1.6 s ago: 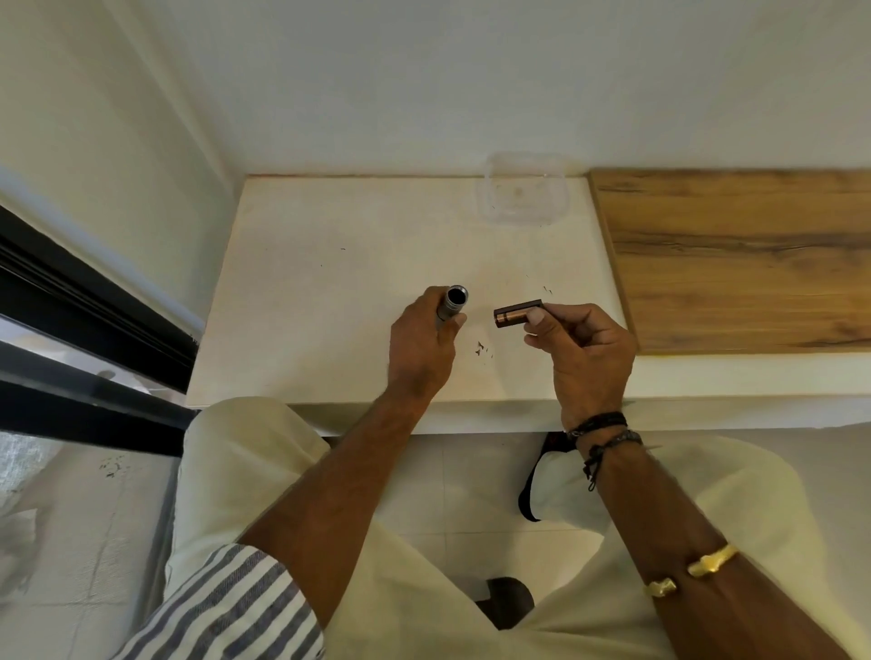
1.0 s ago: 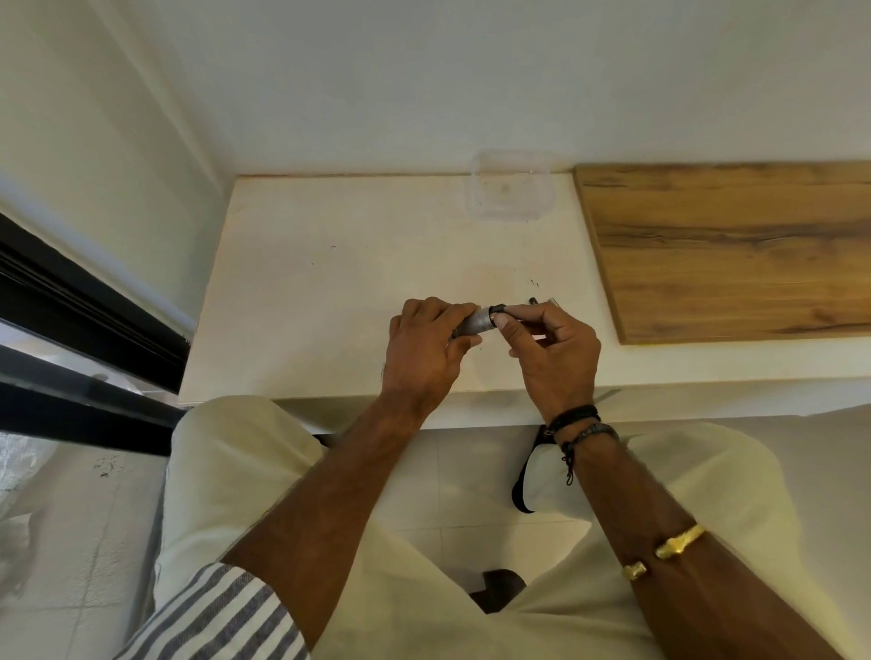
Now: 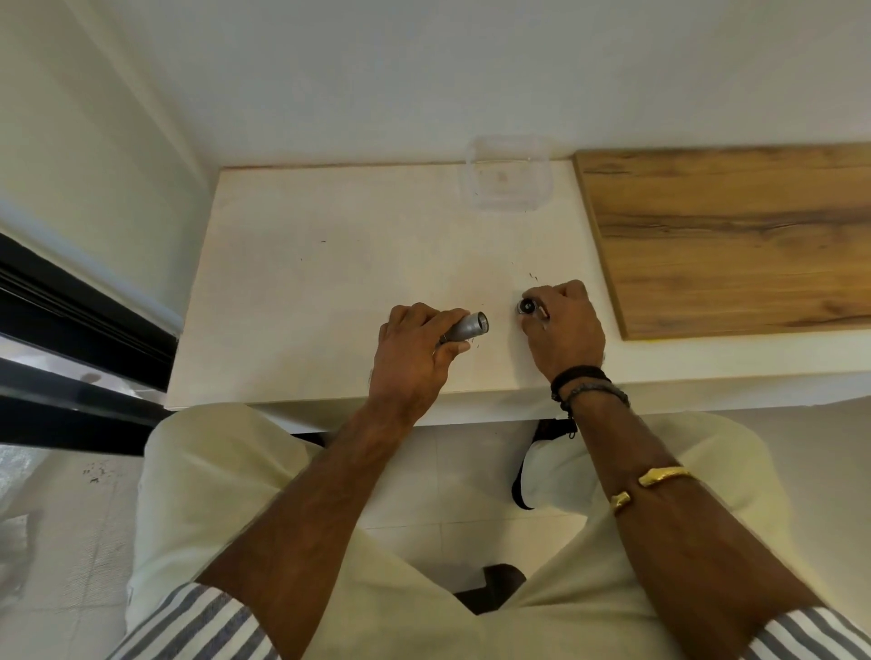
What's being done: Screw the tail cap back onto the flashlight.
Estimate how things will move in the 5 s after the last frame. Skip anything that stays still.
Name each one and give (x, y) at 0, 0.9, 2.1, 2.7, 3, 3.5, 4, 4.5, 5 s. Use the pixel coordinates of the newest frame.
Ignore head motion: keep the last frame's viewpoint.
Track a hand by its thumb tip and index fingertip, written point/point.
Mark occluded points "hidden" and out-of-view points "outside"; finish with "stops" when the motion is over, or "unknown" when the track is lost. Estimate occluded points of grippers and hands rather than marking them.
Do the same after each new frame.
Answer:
silver flashlight tail cap: (527, 306) (491, 327) stops
right hand: (526, 313)/(527, 298) (492, 338)/(491, 310) (492, 336)/(488, 315) (487, 328)/(490, 313) (493, 311)/(495, 327) (488, 321)/(497, 349) (490, 332)/(491, 328) (486, 339)/(487, 322) (488, 343)/(489, 319)

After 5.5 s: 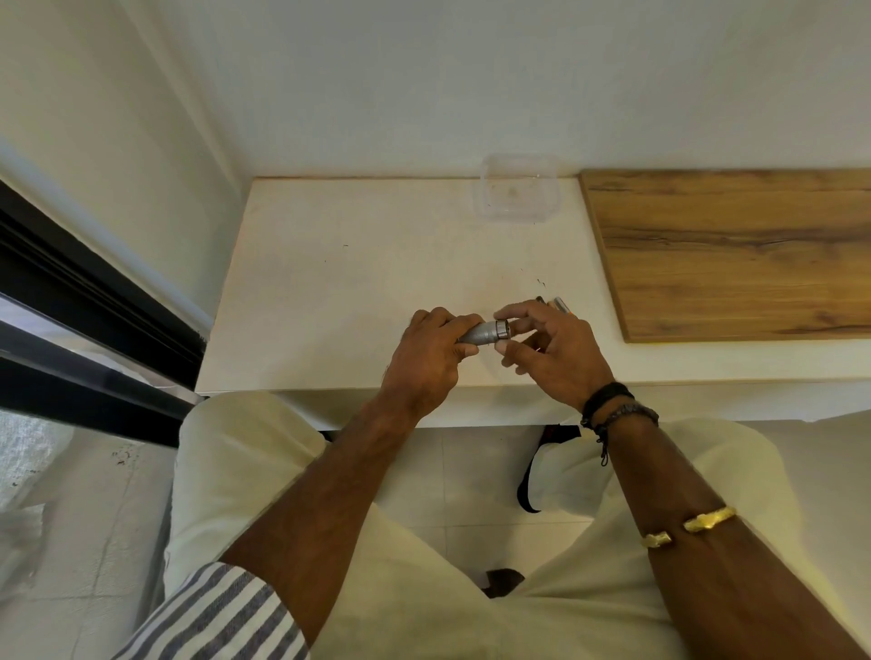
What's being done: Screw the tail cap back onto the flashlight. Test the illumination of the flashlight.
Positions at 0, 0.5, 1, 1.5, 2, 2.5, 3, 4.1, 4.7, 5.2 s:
silver flashlight body: (470, 333) (470, 333) (472, 335) (469, 335) (470, 336) (476, 329) (527, 331) (525, 324) (544, 270) (558, 286)
silver flashlight tail cap: (502, 329) (503, 329) (504, 332) (503, 332) (504, 329) (511, 314) (570, 321) (570, 311) (571, 288) (587, 289)
left hand: (467, 339)/(479, 318) (468, 337)/(479, 316) (471, 337)/(482, 317) (471, 340)/(477, 324) (471, 339)/(476, 327) (490, 335)/(477, 307) (377, 286)/(434, 299) (378, 280)/(441, 298) (353, 283)/(412, 291) (358, 282)/(416, 294)
right hand: (498, 339)/(501, 315) (493, 337)/(501, 315) (503, 318)/(510, 341) (503, 320)/(508, 337) (503, 330)/(505, 320) (495, 318)/(500, 307) (564, 316)/(554, 309) (574, 307)/(555, 300) (530, 282)/(543, 266) (553, 283)/(566, 268)

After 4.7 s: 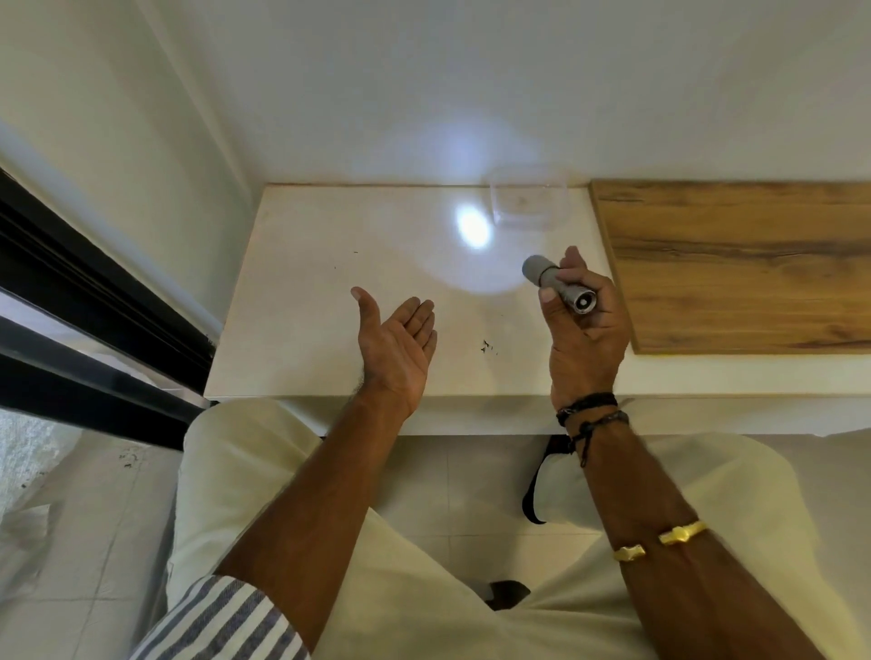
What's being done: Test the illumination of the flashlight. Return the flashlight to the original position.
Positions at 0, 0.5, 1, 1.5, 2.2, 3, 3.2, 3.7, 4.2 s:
silver flashlight body: (555, 282) (568, 298) (557, 330) (552, 338) (490, 325) (432, 206) (425, 187) (421, 177) (419, 162)
silver flashlight tail cap: (582, 299) (599, 300) (600, 318) (598, 328) (512, 299) (439, 182) (430, 164) (421, 161) (419, 144)
left hand: (364, 291)/(422, 300) (368, 291)/(426, 302) (377, 292)/(439, 311) (381, 296)/(442, 312) (486, 352)/(477, 324) (433, 232)/(428, 214) (427, 211)/(425, 192) (422, 199)/(424, 187) (421, 181)/(421, 168)
right hand: (541, 293)/(555, 277) (564, 294)/(577, 279) (602, 298)/(584, 300) (595, 322)/(581, 318) (489, 297)/(487, 287) (433, 212)/(439, 196) (426, 193)/(433, 177) (421, 187)/(426, 170) (420, 169)/(426, 154)

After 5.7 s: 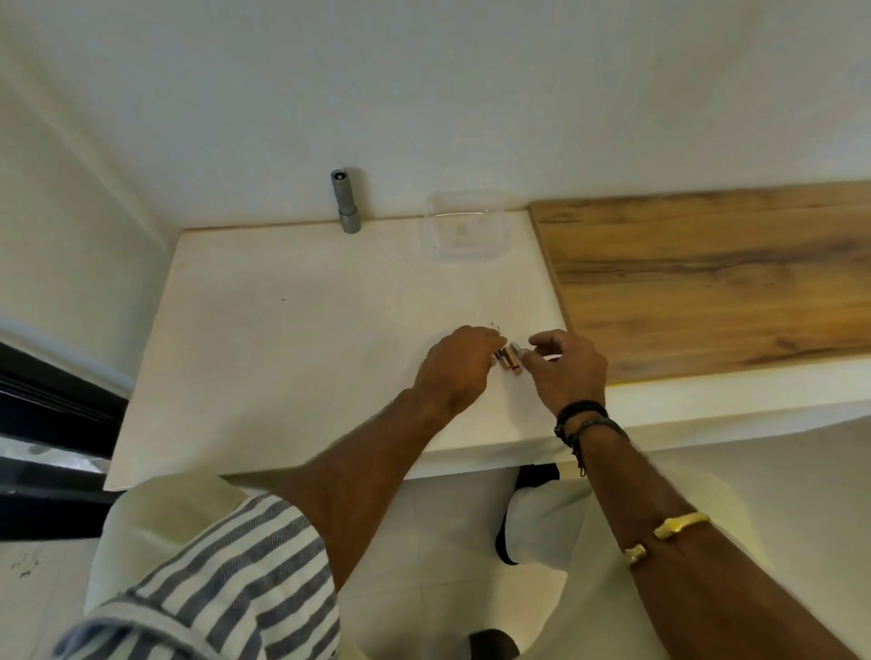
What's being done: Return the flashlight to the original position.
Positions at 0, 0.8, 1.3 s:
black battery: (501, 359) (487, 359) (464, 225)
copper and silver battery: (512, 359) (502, 354) (482, 224)
gray battery with orange end: (520, 354) (506, 349) (483, 221)
left hand: (493, 355)/(501, 334) (479, 350)/(482, 349) (461, 228)/(460, 228)
right hand: (520, 347)/(530, 340) (511, 351)/(504, 345) (485, 223)/(480, 222)

